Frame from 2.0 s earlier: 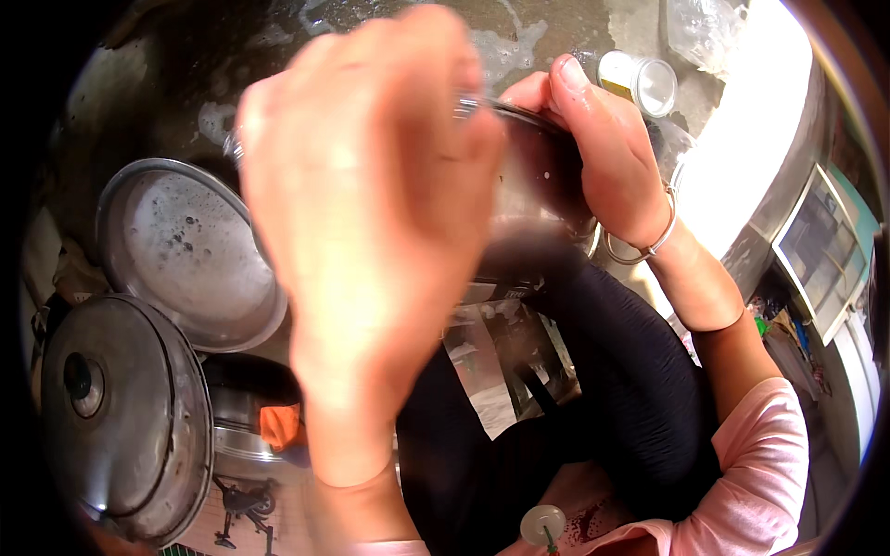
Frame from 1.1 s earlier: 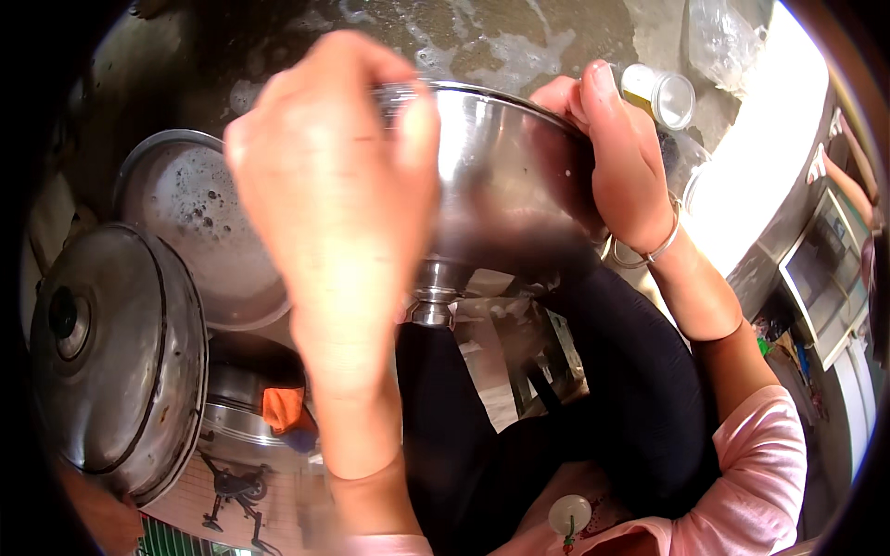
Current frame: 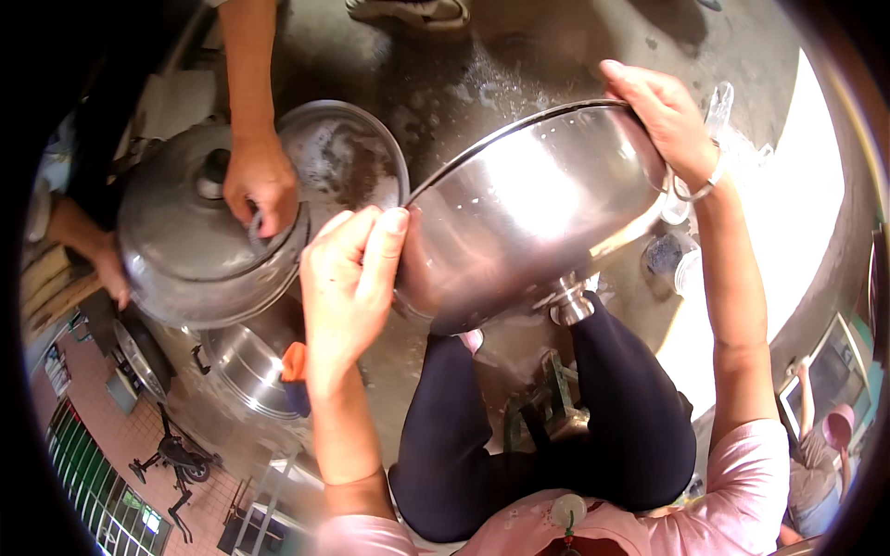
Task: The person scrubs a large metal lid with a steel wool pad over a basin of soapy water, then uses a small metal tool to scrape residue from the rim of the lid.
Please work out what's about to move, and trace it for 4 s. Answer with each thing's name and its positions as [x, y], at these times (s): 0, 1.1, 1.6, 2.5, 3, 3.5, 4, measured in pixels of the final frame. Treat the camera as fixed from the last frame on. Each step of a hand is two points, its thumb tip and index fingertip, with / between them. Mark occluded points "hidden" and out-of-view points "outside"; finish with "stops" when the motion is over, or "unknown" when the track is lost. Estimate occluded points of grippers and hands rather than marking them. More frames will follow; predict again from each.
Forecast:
large shiny steel lid with metal knob: [528, 211] [462, 305] [467, 289] [537, 228] [517, 224] [528, 226] [501, 236]
silver steel wool pad: hidden hidden hidden hidden hidden [352, 180] [391, 237]
left hand: [402, 209]/[382, 245] [582, 375]/[566, 350] [530, 290]/[523, 292] [357, 225]/[357, 233] [351, 165]/[337, 174] [361, 183]/[346, 173] [407, 227]/[412, 216]
right hand: [605, 65]/[606, 100] [620, 407]/[636, 352] [574, 342]/[592, 295] [625, 290]/[613, 241] [604, 302]/[585, 259] [615, 297]/[606, 243] [559, 327]/[539, 291]

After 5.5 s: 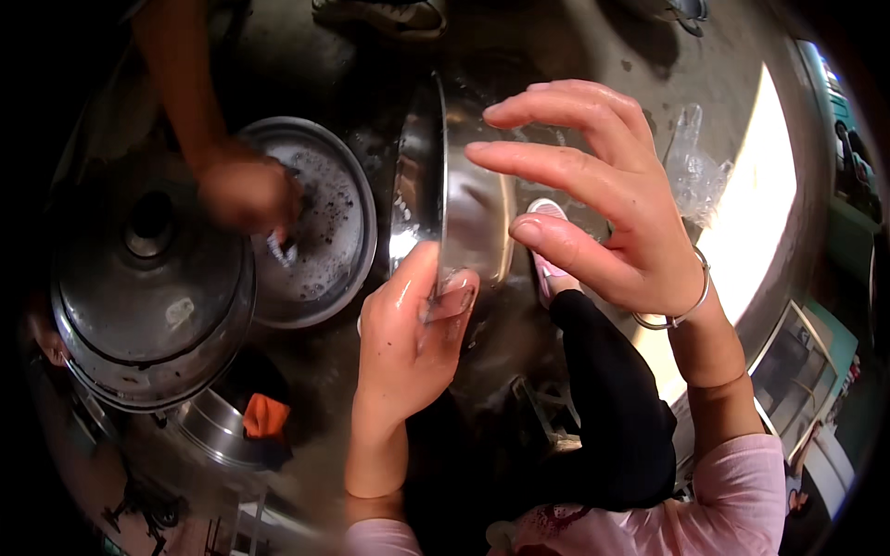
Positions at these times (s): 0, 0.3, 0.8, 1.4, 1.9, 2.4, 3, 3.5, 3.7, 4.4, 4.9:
large shiny steel lid with metal knob: [456, 202] [449, 207] [483, 185] [490, 222] [461, 193] [451, 190] [467, 230] [463, 242] [458, 239] [459, 250] [467, 250]
flat metal scraper: hidden hidden hidden hidden hidden [517, 72] [492, 129] [543, 190] [482, 224] [474, 229] [495, 177]
left hand: [466, 276]/[449, 275] [474, 281]/[464, 253] [461, 250]/[446, 239] [466, 198]/[457, 215] [345, 192]/[354, 189] [309, 203]/[323, 208] [379, 194]/[376, 201] [377, 197]/[381, 196] [425, 234]/[429, 202] [383, 220]/[386, 220] [396, 235]/[396, 228]
right hand: [540, 223]/[492, 156] [478, 278]/[440, 270] [630, 50]/[585, 25] [517, 81]/[516, 86] [527, 57]/[530, 73] [534, 81]/[524, 91] [503, 145]/[501, 158] [553, 200]/[546, 187] [501, 231]/[495, 206] [536, 234]/[524, 212] [527, 161]/[498, 152]

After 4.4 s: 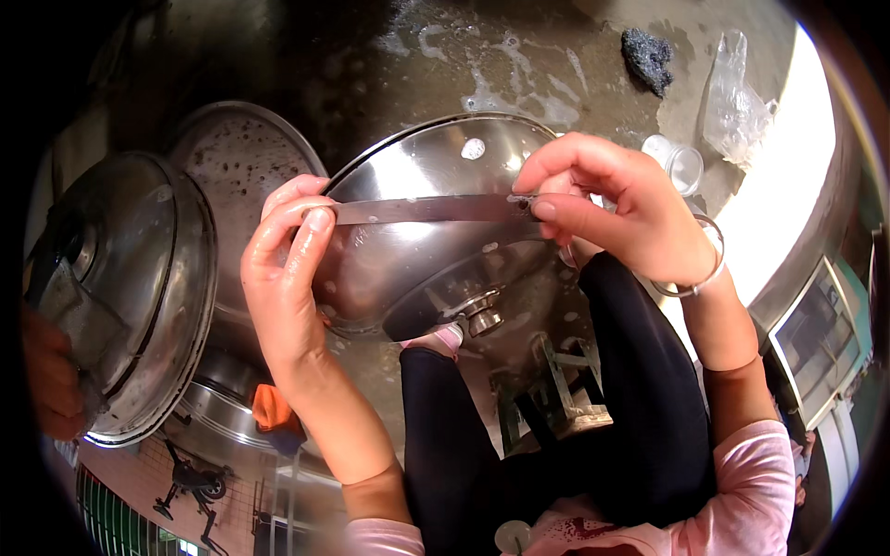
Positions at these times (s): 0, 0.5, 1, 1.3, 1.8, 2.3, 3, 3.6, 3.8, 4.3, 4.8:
flat metal scraper: [452, 208] [472, 134] [505, 132] [477, 127] [446, 138] [452, 139] [448, 155] [411, 160] [462, 137] [474, 129] [490, 116]
left hand: [329, 212]/[334, 210] [351, 226]/[352, 216] [341, 198]/[345, 183] [341, 196]/[345, 183] [344, 197]/[347, 184] [350, 197]/[356, 185] [354, 200]/[358, 189] [343, 200]/[352, 188] [340, 197]/[347, 187] [346, 186]/[354, 178] [345, 172]/[353, 167]
right hand: [544, 211]/[527, 175] [521, 105]/[475, 92] [541, 138]/[529, 121] [523, 132]/[502, 115] [490, 137]/[463, 131] [507, 147]/[478, 140] [495, 153]/[461, 145] [470, 156]/[438, 153] [509, 142]/[475, 136] [508, 131]/[489, 127] [520, 126]/[503, 111]

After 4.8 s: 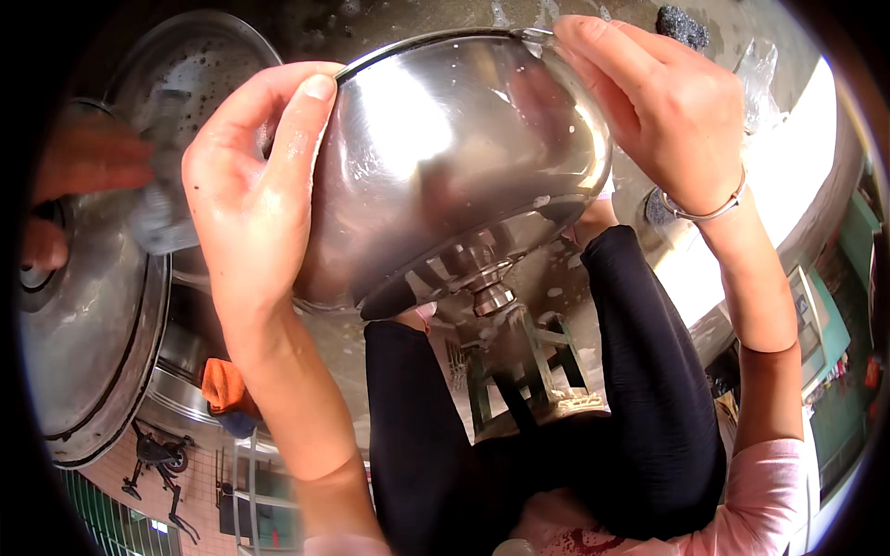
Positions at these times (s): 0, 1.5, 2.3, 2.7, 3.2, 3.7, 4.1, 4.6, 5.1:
large shiny steel lid with metal knob: [452, 170] [455, 160] [457, 168] [448, 191] [438, 183] [433, 186] [432, 193] [433, 202] [433, 189]
flat metal scraper: [540, 38] [524, 28] [468, 26] [523, 53] [475, 47] [477, 42] [444, 52] [343, 91] [443, 48]
left hand: [326, 76]/[336, 74] [323, 65]/[329, 62] [352, 57]/[364, 50] [339, 91]/[376, 70] [312, 103]/[331, 78] [304, 108]/[315, 119] [313, 117]/[321, 127] stops
right hand: [575, 58]/[561, 34] [559, 42]/[577, 53] [528, 40]/[535, 43] [556, 64]/[552, 49] [521, 58]/[509, 44] [532, 55]/[523, 47] [506, 60]/[495, 60] [424, 82]/[405, 75] [497, 56]/[487, 48]

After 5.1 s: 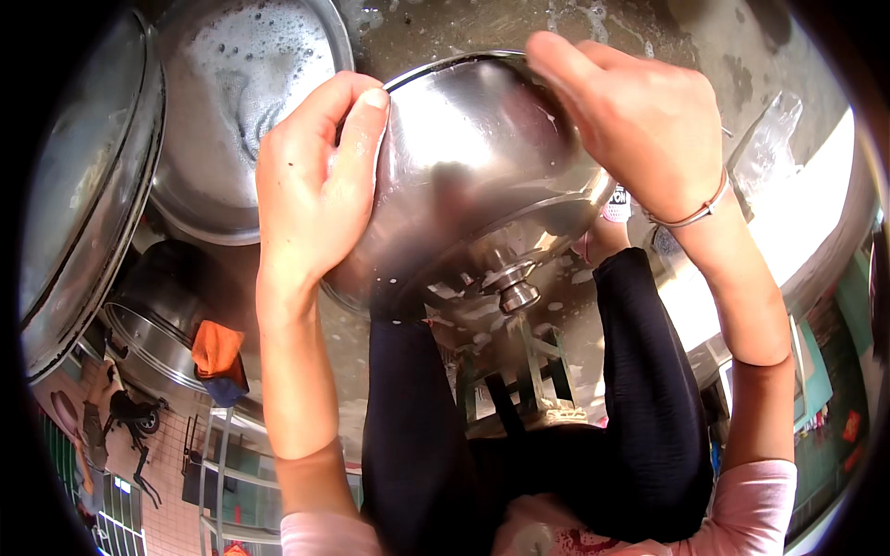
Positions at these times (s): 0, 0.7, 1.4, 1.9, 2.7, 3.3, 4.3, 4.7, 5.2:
large shiny steel lid with metal knob: [476, 183] [472, 191] [482, 177] [475, 179] [465, 184] [456, 190] [454, 198] [442, 218] [452, 213]
flat metal scraper: [512, 56] [443, 70] [543, 55] [540, 58] [504, 60] [450, 80] [465, 266] [469, 205] [517, 83]
left hand: [379, 97]/[380, 109] [386, 89]/[384, 105] [386, 91]/[389, 114] [386, 95]/[390, 109] [385, 97]/[385, 111] [376, 116]/[395, 120] [345, 165]/[360, 158] [352, 162]/[363, 157] [356, 156]/[364, 171]
right hand: [558, 73]/[553, 65] [495, 68]/[483, 64] [582, 67]/[589, 62] [579, 74]/[586, 68] [544, 74]/[572, 84] [494, 86]/[505, 78] [462, 241]/[449, 265] [476, 194]/[461, 211] [582, 97]/[563, 72]

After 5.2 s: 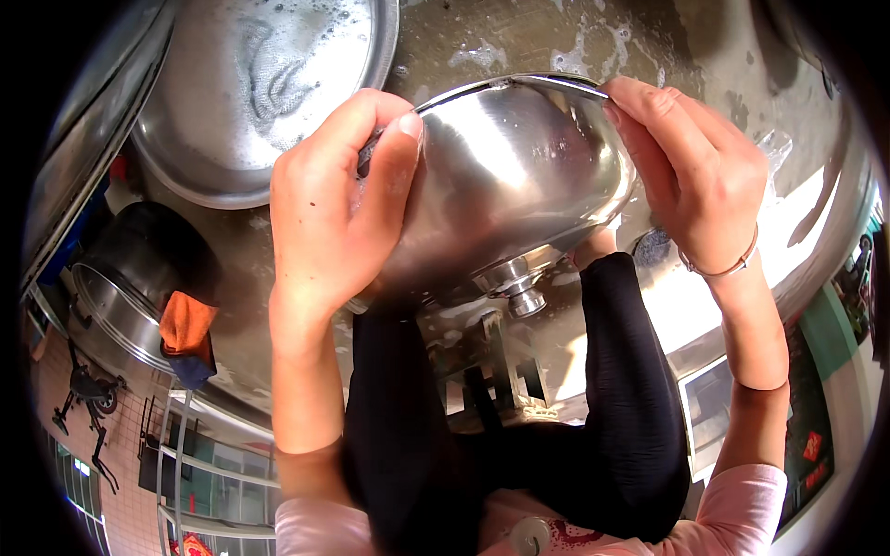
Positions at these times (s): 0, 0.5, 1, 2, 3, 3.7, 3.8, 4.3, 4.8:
large shiny steel lid with metal knob: [494, 192] [487, 192] [480, 191] [477, 186] [472, 180] [471, 184] [472, 182] [471, 177] [485, 169]
silver steel wool pad: [369, 156] [371, 153] [375, 150] [363, 138] hidden hidden hidden hidden hidden
flat metal scraper: [573, 85] [503, 94] [541, 90] [484, 83] [465, 68] [455, 75] [531, 62] [529, 57] [612, 87]
left hand: [407, 118]/[408, 136] [423, 106]/[417, 119] [418, 109]/[419, 127] [403, 103]/[407, 115] [396, 96]/[396, 107] [396, 101]/[403, 109] [391, 107]/[398, 110] [388, 96]/[400, 99] [396, 86]/[408, 96]
right hand: [626, 110]/[618, 86] [582, 114]/[566, 91] [583, 110]/[574, 97] [529, 96]/[523, 80] [544, 92]/[524, 72] [531, 89]/[525, 71] [570, 86]/[572, 76] [572, 79]/[576, 70] [594, 64]/[590, 63]

